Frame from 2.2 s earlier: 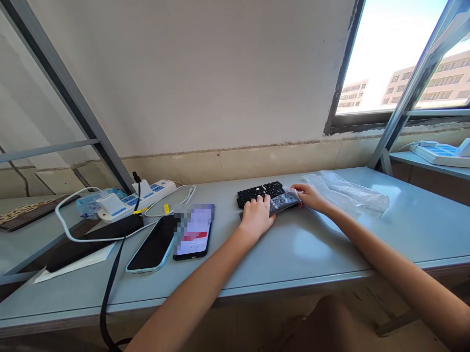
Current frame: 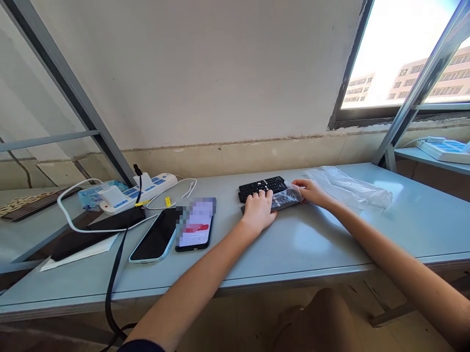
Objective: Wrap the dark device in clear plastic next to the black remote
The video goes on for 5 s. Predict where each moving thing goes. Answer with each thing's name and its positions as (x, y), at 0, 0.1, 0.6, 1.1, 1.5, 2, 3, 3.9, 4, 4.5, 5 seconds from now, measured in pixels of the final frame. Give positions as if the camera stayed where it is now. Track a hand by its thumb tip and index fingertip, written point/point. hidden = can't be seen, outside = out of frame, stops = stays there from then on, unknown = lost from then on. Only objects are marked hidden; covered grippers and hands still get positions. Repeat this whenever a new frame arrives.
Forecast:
right hand: (285, 187)/(289, 193) (285, 186)/(289, 193) (286, 186)/(290, 193) (288, 178)/(292, 190) (290, 173)/(293, 188) (289, 175)/(290, 177) (288, 175)/(292, 180) (288, 182)/(288, 185) stops

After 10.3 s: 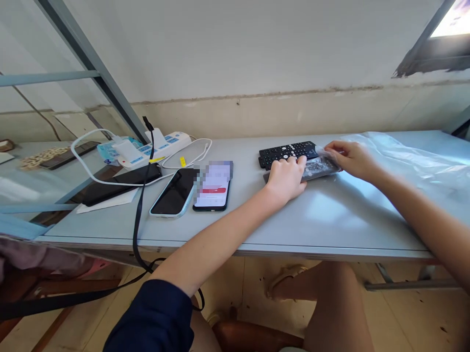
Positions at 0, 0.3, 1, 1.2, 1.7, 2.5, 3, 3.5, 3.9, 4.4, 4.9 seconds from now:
dark remote in clear plastic sleeve: (316, 168) (314, 168) (313, 155) (312, 154) (311, 156) (312, 158) stops
left hand: (302, 182)/(298, 163) (303, 182)/(299, 163) (301, 171)/(293, 156) (298, 170)/(292, 153) (301, 174)/(291, 157) stops
right hand: (322, 152)/(324, 158) (321, 151)/(324, 159) (349, 123)/(345, 131) (339, 133)/(335, 141) (343, 132)/(336, 144) (335, 136)/(331, 155) (327, 141)/(327, 159) (327, 143)/(326, 159) (327, 144)/(329, 160) stops

